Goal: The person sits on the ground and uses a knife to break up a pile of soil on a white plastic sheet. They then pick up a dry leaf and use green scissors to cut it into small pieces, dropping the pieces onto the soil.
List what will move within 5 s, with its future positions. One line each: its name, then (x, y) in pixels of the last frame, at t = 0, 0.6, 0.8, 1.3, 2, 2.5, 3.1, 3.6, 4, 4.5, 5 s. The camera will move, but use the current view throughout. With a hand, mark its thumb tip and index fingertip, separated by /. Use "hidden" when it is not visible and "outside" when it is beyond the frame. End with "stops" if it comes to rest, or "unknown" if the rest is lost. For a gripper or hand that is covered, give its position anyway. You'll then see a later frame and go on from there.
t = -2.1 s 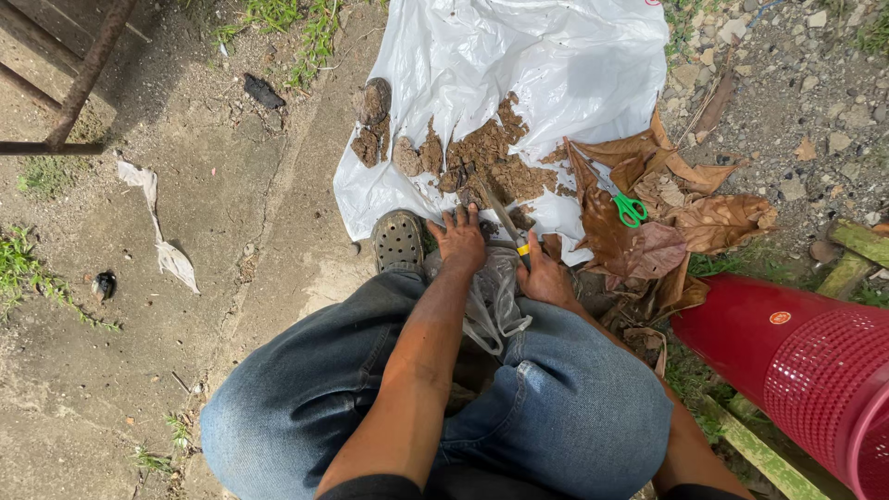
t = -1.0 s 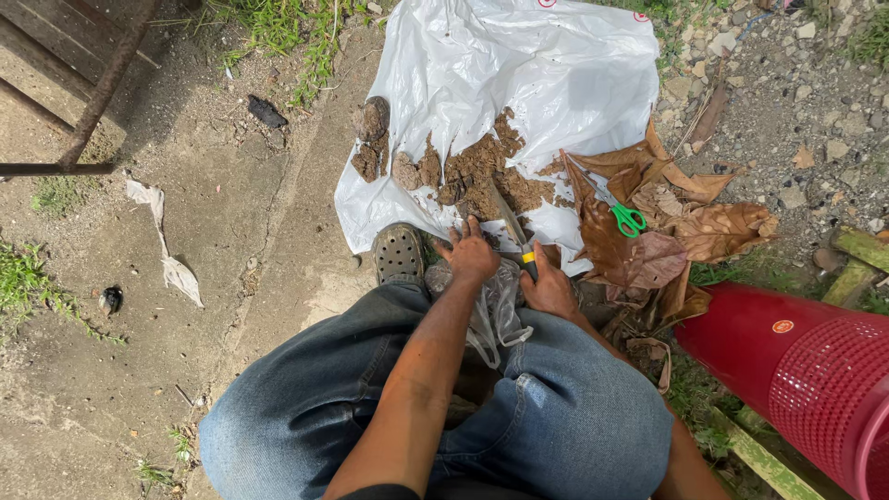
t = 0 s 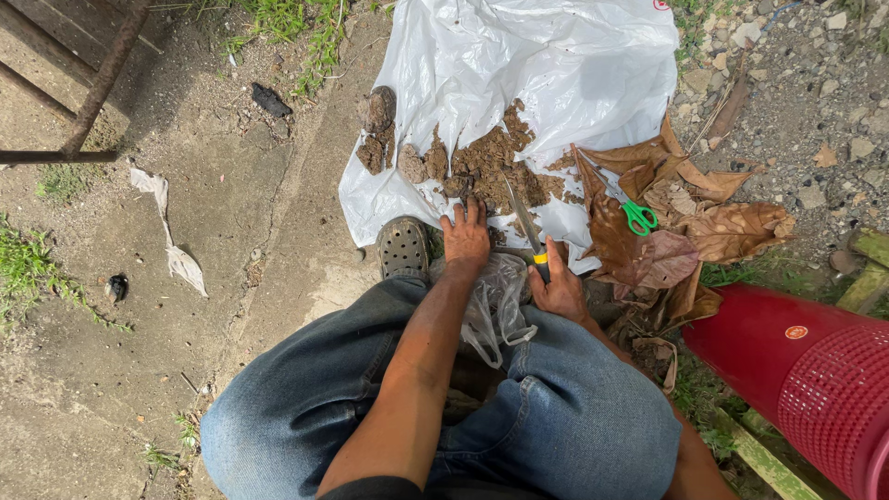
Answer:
left hand: (479, 231)/(479, 200) (481, 239)/(479, 209) (481, 241)/(480, 210) (481, 244)/(480, 211) (487, 252)/(483, 216) (487, 245)/(485, 214) (483, 249)/(486, 215) (482, 249)/(483, 218) (480, 243)/(482, 213) (484, 258)/(484, 221) (483, 250)/(485, 216)
right hand: (532, 271)/(553, 235) (528, 278)/(540, 240) (528, 280)/(542, 243) (527, 278)/(539, 238) (530, 277)/(545, 243) (531, 280)/(547, 245) (529, 271)/(545, 239) (529, 282)/(542, 253) (527, 280)/(539, 258) (527, 277)/(538, 258) (525, 268)/(539, 242)

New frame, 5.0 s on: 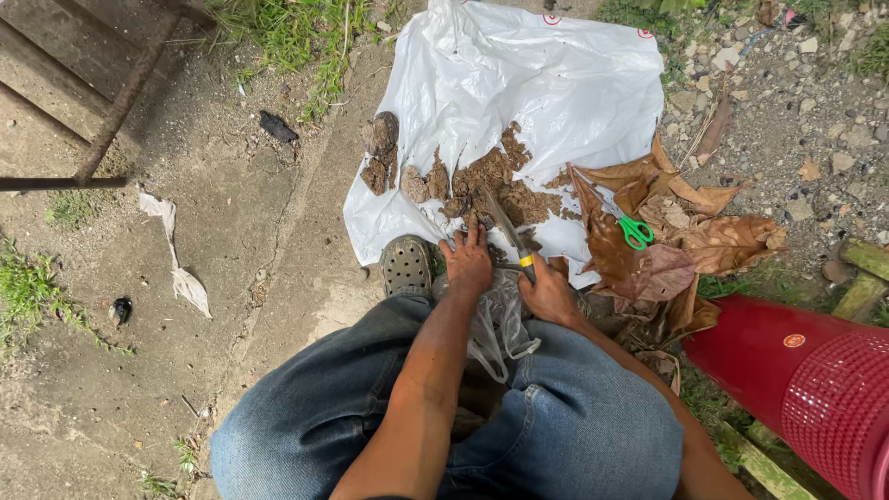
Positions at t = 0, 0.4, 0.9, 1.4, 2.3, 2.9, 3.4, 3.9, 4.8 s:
knife with yellow and black handle: (510, 232) (508, 240) (513, 224) (519, 225) (509, 225) (533, 230) (538, 240) (526, 241) (530, 215)
pale brown rough clod: (414, 185) (414, 185) (414, 185) (414, 185) (414, 185) (414, 185) (414, 185) (414, 185) (451, 176)
small dark round clod: (475, 215) (476, 215) (476, 207) (476, 211) (473, 210) (475, 212) (471, 212) (467, 218) (442, 127)
left hand: (479, 259)/(479, 225) (483, 264)/(480, 225) (481, 254)/(482, 220) (482, 252)/(482, 219) (482, 256)/(479, 220) (479, 258)/(481, 222) (478, 260)/(480, 220) (487, 263)/(479, 226) (445, 180)/(426, 164)
right hand: (521, 275)/(534, 249) (519, 281)/(532, 259) (521, 266)/(532, 250) (520, 269)/(532, 263) (519, 268)/(533, 260) (530, 268)/(543, 259) (551, 288)/(562, 253) (539, 285)/(547, 255) (539, 257)/(549, 226)

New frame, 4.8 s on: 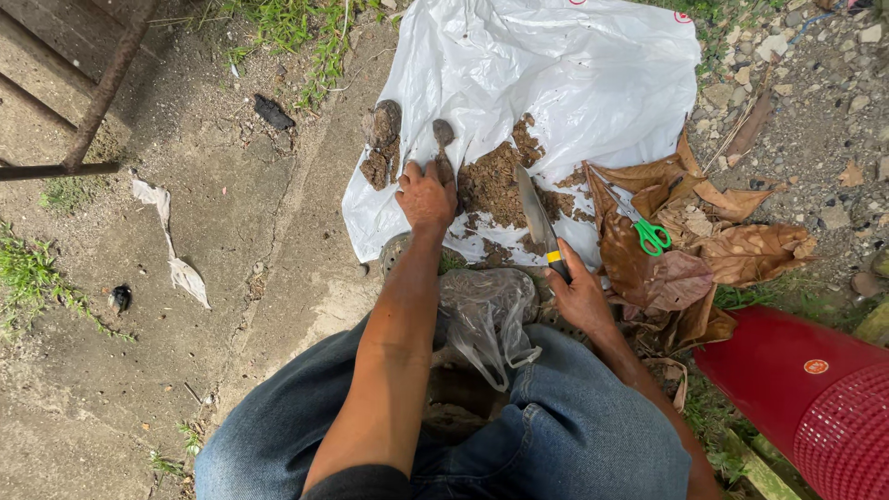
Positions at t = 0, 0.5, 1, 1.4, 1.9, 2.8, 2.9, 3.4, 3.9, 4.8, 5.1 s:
knife with yellow and black handle: (539, 224) (537, 226) (488, 228) (532, 231) (516, 243) (516, 232) (512, 234) (510, 228) stops
pale brown rough clod: (453, 184) (475, 186) (471, 237) (478, 220) (479, 224) (484, 219) (481, 219) (479, 218) (485, 219) (488, 227) (487, 228)
left hand: (450, 181)/(430, 163) (482, 196)/(469, 180) (484, 242)/(471, 240) (485, 222)/(466, 215) (490, 224)/(469, 216) (488, 217)/(469, 209) (489, 222)/(470, 213) (482, 228)/(474, 218) (486, 230)/(474, 217) stops
right hand: (547, 269)/(559, 235) (545, 276)/(557, 244) (513, 267)/(512, 226) (543, 281)/(553, 242) (532, 287)/(540, 250) (528, 276)/(540, 241) (525, 280)/(535, 241) (521, 270)/(531, 233) (525, 269)/(539, 235) stops

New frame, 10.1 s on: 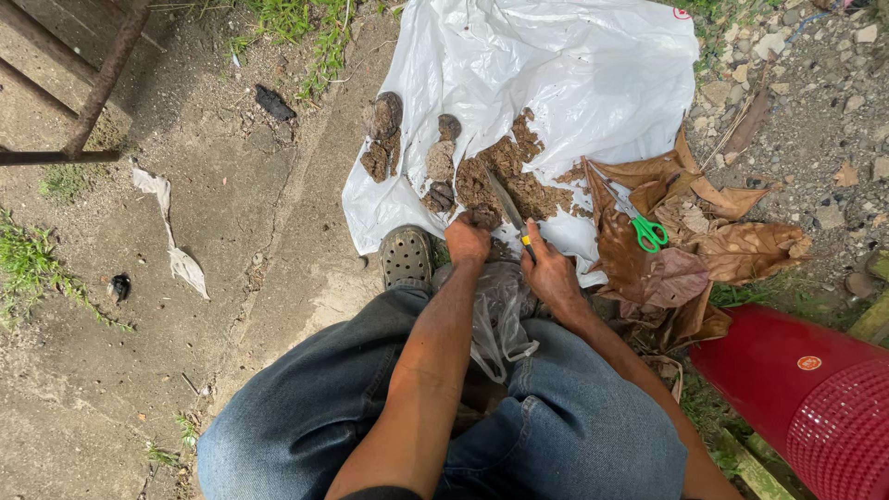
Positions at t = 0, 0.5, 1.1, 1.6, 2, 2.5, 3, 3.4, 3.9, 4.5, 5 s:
left hand: (482, 225)/(476, 216) (487, 216)/(473, 213) (485, 211)/(473, 212) (485, 213)/(472, 213) (484, 214)/(471, 216) (481, 213)/(469, 216) (490, 224)/(472, 213) (493, 221)/(483, 210) (493, 215)/(485, 210) (499, 251)/(486, 211) (499, 242)/(479, 200)

